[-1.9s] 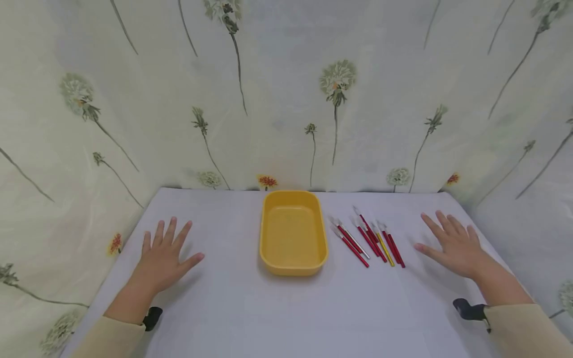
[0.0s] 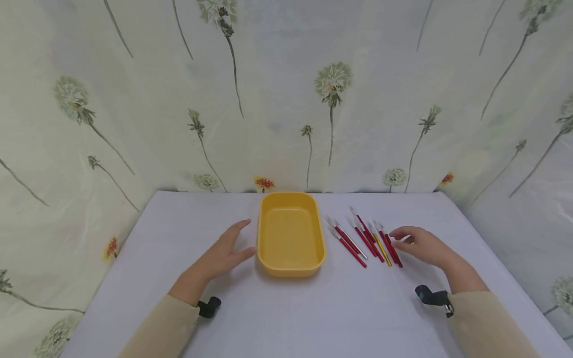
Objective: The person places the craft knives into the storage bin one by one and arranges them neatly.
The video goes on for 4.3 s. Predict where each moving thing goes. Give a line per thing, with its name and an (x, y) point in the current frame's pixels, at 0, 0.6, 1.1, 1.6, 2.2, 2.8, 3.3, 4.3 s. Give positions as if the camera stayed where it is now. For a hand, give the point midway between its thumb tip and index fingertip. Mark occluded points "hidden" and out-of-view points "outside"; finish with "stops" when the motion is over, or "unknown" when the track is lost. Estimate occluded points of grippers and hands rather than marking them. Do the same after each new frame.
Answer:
red craft knife: (392, 248) (392, 248) (392, 248) (391, 246) (390, 244) (395, 244) (395, 238) (360, 217)
right hand: (396, 240) (393, 237) (393, 237) (393, 237) (393, 236) (397, 234) (399, 226) (366, 207)

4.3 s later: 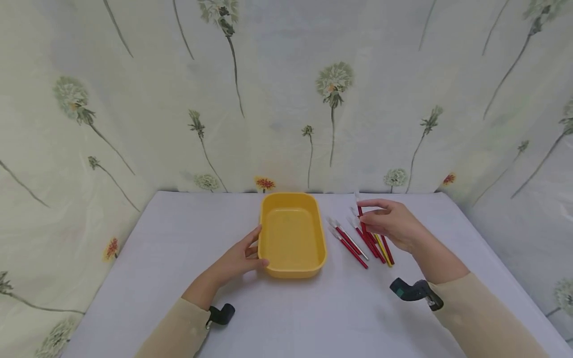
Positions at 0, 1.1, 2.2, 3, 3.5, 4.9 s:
red craft knife: (362, 218) (295, 216) (272, 233) (272, 239) stops
right hand: (367, 208) (304, 207) (281, 223) (281, 230) (283, 230) (321, 219)

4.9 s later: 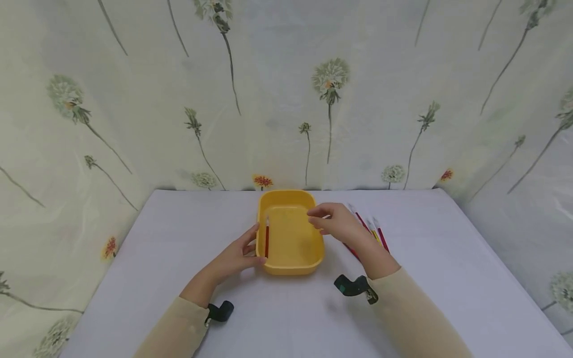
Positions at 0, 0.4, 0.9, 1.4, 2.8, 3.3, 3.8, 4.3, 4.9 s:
red craft knife: (382, 238) (382, 238) (382, 238) (382, 238) (383, 241) (386, 239) (388, 239) (381, 232) (358, 227)
right hand: (318, 216) (342, 218) (374, 220) (387, 225) (386, 233) (389, 232) (390, 230) (384, 222) (363, 215)

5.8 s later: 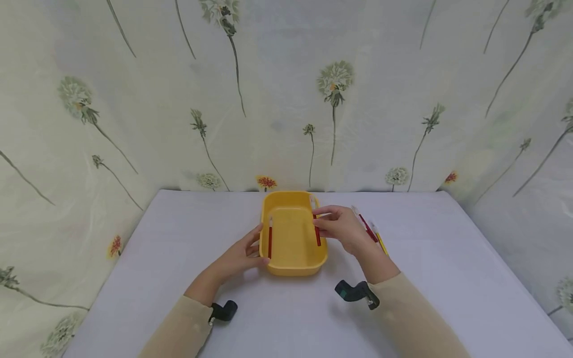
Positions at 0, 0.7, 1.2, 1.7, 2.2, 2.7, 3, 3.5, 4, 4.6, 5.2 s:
red craft knife: (316, 223) (288, 228) (280, 231) (279, 234) (277, 237) (277, 237) (273, 239) stops
right hand: (323, 216) (296, 221) (289, 224) (287, 226) (286, 229) (286, 229) (287, 228) (291, 222) (301, 214) (329, 213) (359, 219)

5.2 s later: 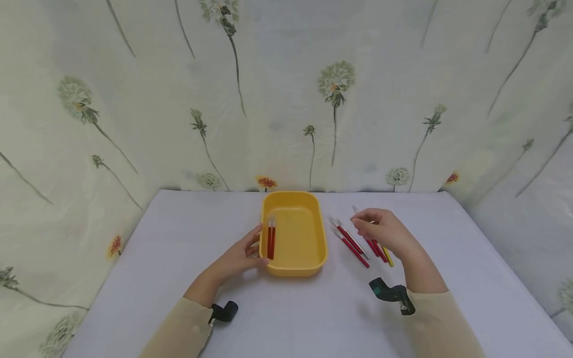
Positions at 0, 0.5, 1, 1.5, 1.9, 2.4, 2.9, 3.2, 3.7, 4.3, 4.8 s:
yellow craft knife: (386, 253) (386, 253) (386, 253) (383, 247) (384, 247) (384, 245) (387, 243) (387, 242) (386, 237) (374, 229) (349, 224)
right hand: (360, 219) (379, 227) (385, 234) (386, 239) (388, 239) (388, 238) (390, 236) (391, 233) (391, 228) (377, 218) (354, 214)

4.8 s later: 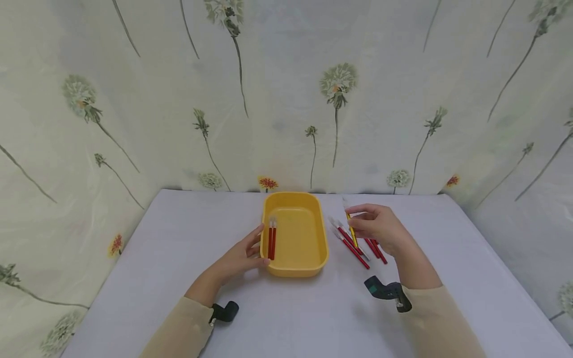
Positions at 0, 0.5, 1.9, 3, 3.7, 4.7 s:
yellow craft knife: (350, 224) (322, 223) (281, 239) (276, 241) stops
right hand: (355, 215) (328, 216) (292, 229) (290, 231) (293, 225) (326, 215)

